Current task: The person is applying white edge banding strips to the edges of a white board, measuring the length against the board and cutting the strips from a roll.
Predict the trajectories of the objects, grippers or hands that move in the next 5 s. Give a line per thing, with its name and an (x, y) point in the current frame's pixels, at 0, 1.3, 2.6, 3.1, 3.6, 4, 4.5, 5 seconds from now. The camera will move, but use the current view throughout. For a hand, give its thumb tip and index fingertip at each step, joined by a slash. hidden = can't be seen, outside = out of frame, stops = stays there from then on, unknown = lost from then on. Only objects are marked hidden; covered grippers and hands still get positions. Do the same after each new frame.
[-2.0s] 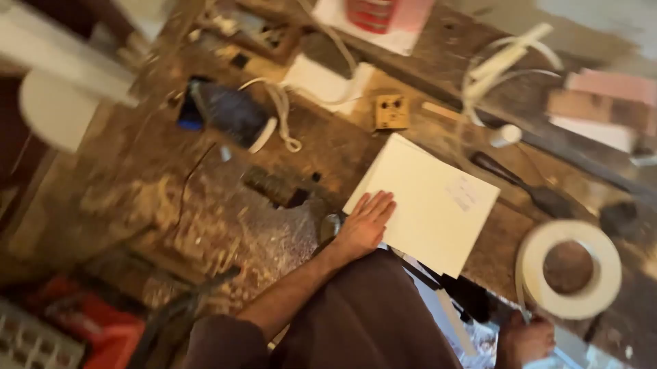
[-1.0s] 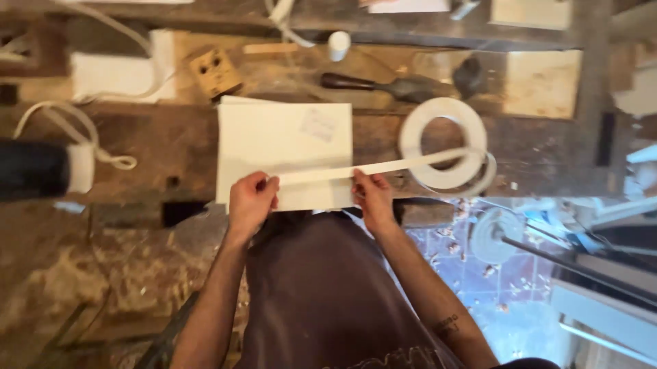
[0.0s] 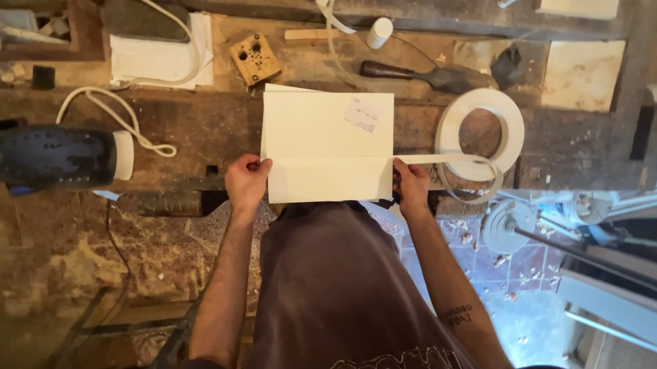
white edge banding strip: hidden hidden hidden (264, 152) (208, 130) (204, 121) stops
left hand: (270, 161)/(263, 162) (263, 152)/(258, 153) (386, 185)/(377, 188) (337, 168)/(327, 174) (231, 146)/(236, 141) (303, 176)/(302, 175) (261, 153)/(260, 155) (259, 158)/(258, 159)
right hand: (394, 159)/(397, 169) (389, 164)/(392, 171) (385, 182)/(389, 190) (371, 171)/(375, 184) (375, 178)/(380, 182) (336, 174)/(338, 173) (388, 168)/(390, 172) (384, 165)/(386, 175)

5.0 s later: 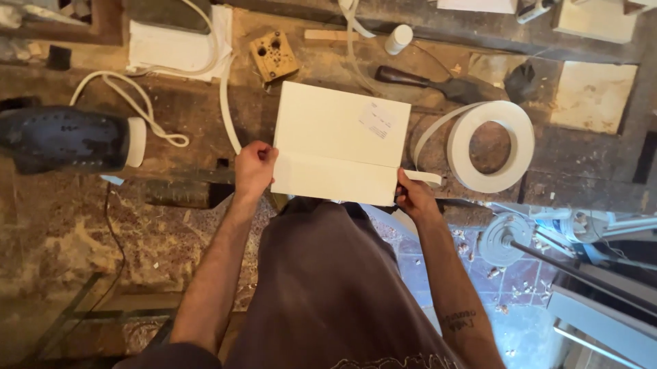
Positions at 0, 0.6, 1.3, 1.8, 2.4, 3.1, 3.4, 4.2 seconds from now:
white edge banding strip: hidden hidden (310, 177) (226, 67) (250, 64) stops
left hand: (275, 152)/(273, 153) (332, 166)/(331, 143) (364, 175)/(359, 177) (254, 152)/(265, 135) (378, 226)/(384, 186) (281, 161)/(284, 165) (275, 149)/(274, 151) (273, 151)/(272, 154)
right hand: (397, 168)/(397, 179) (396, 172)/(394, 178) (382, 171)/(383, 178) (465, 183)/(461, 180) (422, 201)/(429, 195) (454, 172)/(448, 169) (417, 164)/(420, 169) (405, 170)/(423, 172)

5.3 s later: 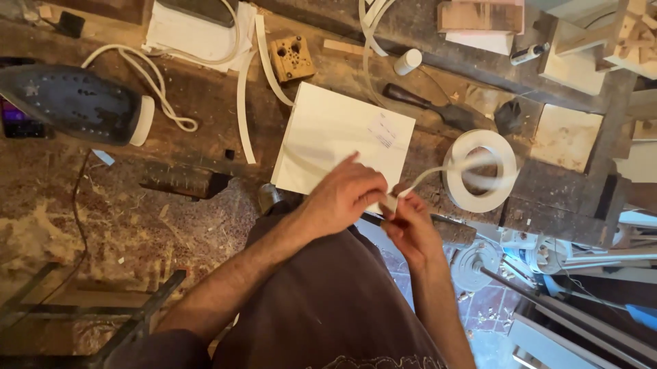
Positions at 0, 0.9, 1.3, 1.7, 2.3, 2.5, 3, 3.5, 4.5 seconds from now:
white edge banding strip: (323, 169) (243, 68) (276, 101) hidden hidden hidden hidden hidden hidden
left hand: (385, 197)/(387, 194) (273, 117)/(290, 104) (352, 183)/(353, 185) (346, 183)/(346, 183) (375, 190)/(375, 197) (343, 184)/(341, 189) (297, 155)/(292, 155) (290, 152)/(285, 150) (288, 154)/(285, 156)
right hand: (400, 197)/(395, 196) (431, 193)/(436, 192) (384, 182)/(384, 180) (418, 201)/(440, 196) (398, 182)/(401, 182) (424, 180)/(430, 180) (402, 182)/(405, 183) (402, 183)/(403, 186) (399, 182)/(399, 189)

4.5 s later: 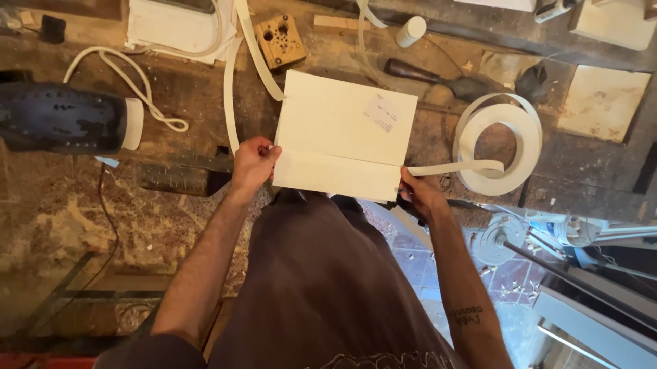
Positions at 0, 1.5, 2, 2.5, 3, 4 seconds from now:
white edge banding strip: hidden (201, 68) (244, 77) stops
left hand: (277, 149)/(275, 150) (233, 142)/(249, 116) (316, 181)/(318, 183) (276, 140)/(270, 143) (273, 136)/(271, 141) (325, 148)/(324, 126)
right hand: (401, 168)/(403, 175) (401, 198)/(402, 199) (401, 178)/(397, 183) (402, 165)/(403, 175) (403, 163)/(406, 173) (426, 162)/(427, 171)

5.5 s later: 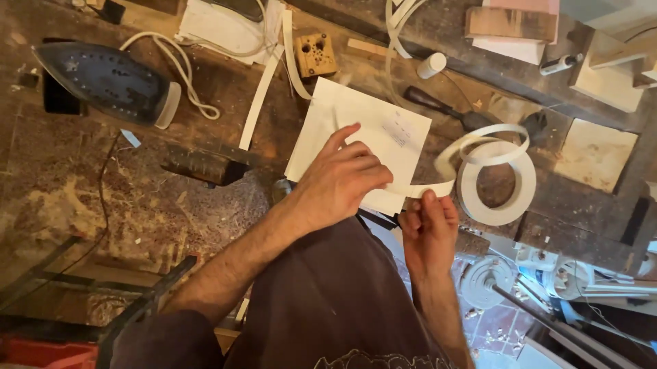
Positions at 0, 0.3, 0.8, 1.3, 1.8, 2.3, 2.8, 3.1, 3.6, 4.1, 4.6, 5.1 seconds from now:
white edge banding strip: (344, 144) (310, 131) (257, 55) (257, 55) (257, 55) (257, 55) (257, 55) (257, 55) (257, 55) (257, 55) (246, 49) (263, 52)
white edge banding strip: hidden hidden hidden hidden hidden hidden hidden hidden (339, 147) (269, 117) (197, 164) (191, 159)
left hand: (384, 178)/(386, 182) (309, 135)/(324, 141) (356, 193)/(359, 190) (310, 169)/(311, 168) (299, 142)/(296, 144) (296, 143)/(295, 144) (297, 141)/(294, 143) (392, 180)/(394, 167) (390, 184)/(377, 188) (269, 109)/(274, 113) (175, 128)/(179, 125) (187, 133)/(202, 147)
right hand: (432, 192)/(426, 200) (541, 204)/(532, 204) (361, 192)/(365, 204) (493, 185)/(488, 179) (414, 185)/(413, 189) (410, 182)/(408, 192) (420, 184)/(419, 193) (417, 185)/(413, 192) (424, 192)/(423, 195) (456, 206)/(441, 208) (270, 74)/(288, 59) (279, 84)/(282, 75)

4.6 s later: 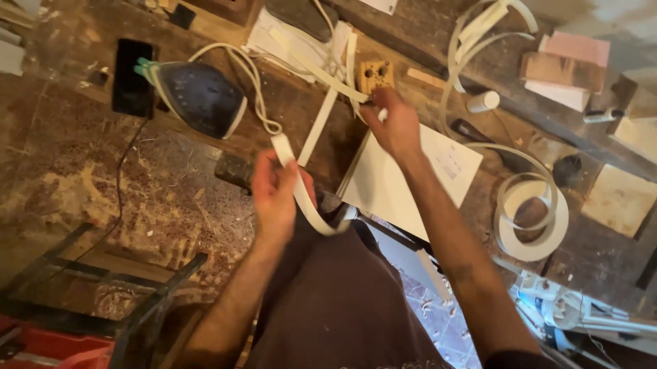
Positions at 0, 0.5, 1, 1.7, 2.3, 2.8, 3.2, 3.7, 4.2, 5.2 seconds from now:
white edge banding strip: (321, 118) (321, 118) (321, 118) (329, 129) (355, 92) (352, 90) (340, 99) (331, 101) (284, 98) (384, 134)
white edge banding strip: (350, 74) (350, 74) (350, 74) (350, 74) (350, 74) (350, 74) (350, 74) (350, 74) (350, 74) (372, 139)
white edge banding strip: hidden hidden hidden (329, 127) (353, 91) (349, 89) (339, 96) (329, 99) (283, 95) (386, 133)
white edge banding strip: hidden hidden hidden (329, 127) (351, 91) (348, 90) (338, 96) (328, 99) (283, 95) (386, 133)
white edge banding strip: (323, 75) (330, 76) (274, 106) (291, 108) (342, 113) (334, 111) (325, 108) (312, 111) (275, 108) (373, 144)
white edge banding strip: (303, 197) (282, 185) (293, 146) (285, 124) (322, 128) (323, 127) (333, 142) (329, 154) (305, 136) (380, 140)
left hand: (289, 161)/(290, 157) (281, 160)/(293, 174) (291, 114)/(302, 120) (288, 112)/(297, 127) (340, 125)/(336, 135) (343, 116)/(341, 134) (337, 120)/(336, 138) (322, 115)/(329, 130) (295, 114)/(307, 112) (384, 155)/(374, 146)
right hand: (358, 108)/(375, 95) (352, 112)/(354, 103) (316, 158)/(315, 152) (332, 110)/(338, 103) (347, 114)/(349, 112) (344, 113)/(346, 115) (339, 111)/(341, 121) (329, 125)/(334, 109) (337, 130)/(341, 111) (401, 112)/(423, 73)

